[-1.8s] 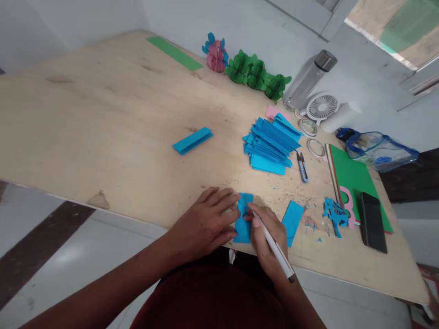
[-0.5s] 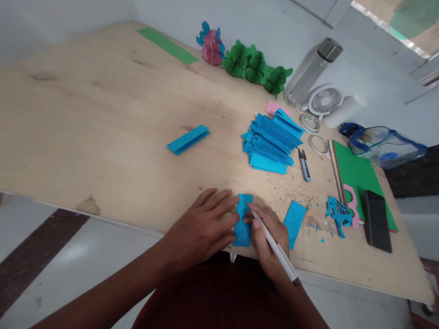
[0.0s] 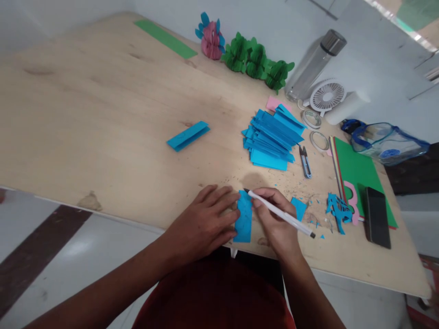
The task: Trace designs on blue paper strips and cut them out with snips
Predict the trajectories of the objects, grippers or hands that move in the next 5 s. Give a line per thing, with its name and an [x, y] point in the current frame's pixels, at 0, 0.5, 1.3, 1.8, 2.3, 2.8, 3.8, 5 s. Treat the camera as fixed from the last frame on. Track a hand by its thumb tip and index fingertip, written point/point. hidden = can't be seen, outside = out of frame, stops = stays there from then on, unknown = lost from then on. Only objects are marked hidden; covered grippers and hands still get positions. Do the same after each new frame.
white pen: [280, 213] [276, 194] [274, 197] [282, 213] [274, 216] [272, 218] [273, 230] [276, 231]
right hand: [255, 200]/[253, 197] [249, 191]/[250, 194] [246, 191]/[247, 196] [253, 203]/[254, 204] [247, 206]/[246, 207] [247, 205]/[244, 209] [250, 213]/[247, 214] [251, 215]/[250, 218]

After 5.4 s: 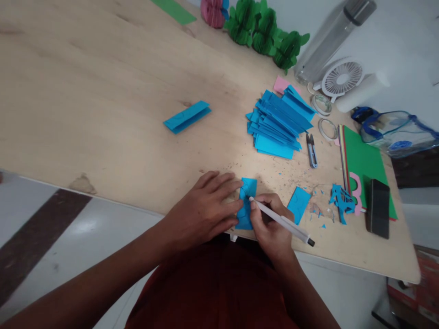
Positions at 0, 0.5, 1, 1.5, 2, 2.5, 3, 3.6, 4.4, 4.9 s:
white pen: [281, 221] [282, 223] [281, 223] [278, 220] [284, 218] [289, 220] [281, 238] [282, 234] [279, 231] [277, 231]
right hand: [255, 203]/[252, 206] [253, 205]/[252, 208] [252, 205]/[251, 206] [248, 205]/[247, 206] [253, 203]/[252, 205] [258, 204]/[258, 206] [258, 215]/[251, 211] [259, 215]/[254, 212] [250, 216]/[249, 217] [251, 215]/[249, 219]

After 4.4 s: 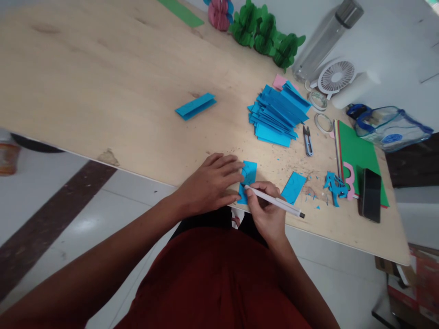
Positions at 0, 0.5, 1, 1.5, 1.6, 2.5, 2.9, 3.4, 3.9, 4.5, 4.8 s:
white pen: [274, 201] [273, 202] [273, 202] [273, 202] [273, 202] [278, 205] [280, 207] [280, 207] [280, 210] stops
right hand: [250, 189]/[248, 191] [250, 188]/[248, 192] [250, 189]/[247, 192] [251, 189]/[248, 191] [250, 189]/[248, 191] [255, 191]/[253, 193] [257, 193]/[253, 194] [257, 193]/[253, 195] [256, 195]/[255, 198] stops

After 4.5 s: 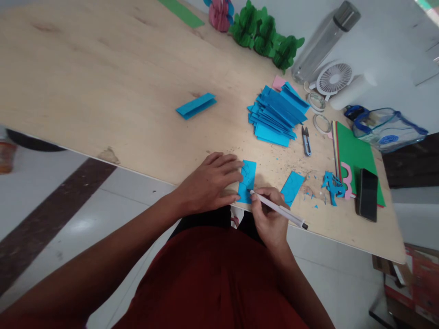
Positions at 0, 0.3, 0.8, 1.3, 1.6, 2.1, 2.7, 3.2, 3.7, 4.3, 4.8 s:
white pen: [279, 209] [278, 210] [278, 211] [274, 212] [269, 210] [284, 215] [265, 225] [265, 228] [264, 230] [262, 229] [260, 228]
blue cut-out paper template: [244, 178] [244, 179] [244, 178] [244, 178] [244, 178] [243, 178] [243, 178] [243, 179] [241, 173] [239, 173] [211, 112]
left hand: [236, 196]/[242, 182] [236, 195]/[242, 181] [236, 196]/[243, 182] [235, 197]/[242, 182] [236, 196]/[242, 182] [237, 197]/[244, 182] [238, 200]/[247, 181] [242, 191]/[245, 188] [238, 189]/[237, 186] [234, 183]/[231, 187] [218, 135]/[218, 136]
right hand: [256, 195]/[254, 198] [256, 197]/[254, 199] [254, 197]/[252, 201] [251, 198]/[249, 200] [247, 197]/[245, 201] [261, 196]/[255, 189] [256, 200]/[251, 185] [256, 200]/[252, 186] stops

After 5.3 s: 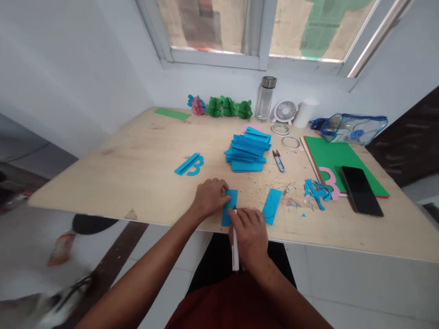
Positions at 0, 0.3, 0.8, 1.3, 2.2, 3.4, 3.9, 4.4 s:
white pen: [235, 242] [236, 245] [243, 248] [287, 191] stops
folded blue paper strip: [230, 207] [230, 208] [229, 204] [228, 196] [227, 196] [233, 187] [219, 180] [221, 180]
thread snips: [279, 162] [279, 162] [279, 162] [279, 162] [275, 156] [265, 191] [255, 207] [244, 213]
left hand: [226, 197]/[225, 195] [225, 193]/[226, 190] [225, 199]/[224, 182] [221, 192]/[219, 179] [222, 193]/[219, 179] [232, 191]/[228, 186] [234, 185]/[232, 186] [237, 181]/[233, 192]
right hand: [234, 222]/[227, 212] [235, 223]/[228, 212] [241, 222]/[233, 210] [292, 181]/[285, 171] [275, 162]/[278, 157] [249, 195]/[256, 199] [257, 201]/[246, 204] [245, 206]/[240, 217]

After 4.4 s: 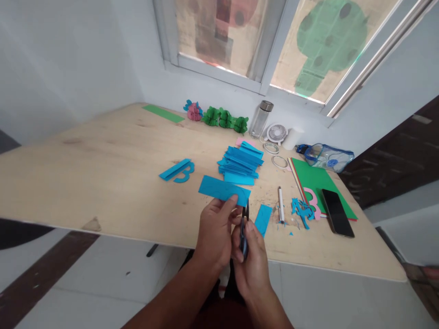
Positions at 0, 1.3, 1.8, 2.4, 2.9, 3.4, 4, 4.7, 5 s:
folded blue paper strip: [224, 192] [231, 197] [231, 198] [233, 199] stops
thread snips: [244, 228] [251, 233] stops
left hand: [243, 195]/[234, 206] [249, 201]/[241, 211] [248, 201]/[241, 212] [250, 202]/[242, 215] [251, 203]/[244, 216] [251, 205]/[243, 217] [251, 204]/[243, 219] [255, 206]/[243, 220] [253, 208]/[244, 217]
right hand: [247, 221]/[238, 234] [253, 225]/[246, 244] [254, 226]/[246, 246] [254, 227]/[246, 245] [255, 229]/[247, 248] [255, 227]/[247, 246] [256, 229]/[247, 248] [257, 229]/[249, 250] [256, 230]/[251, 250]

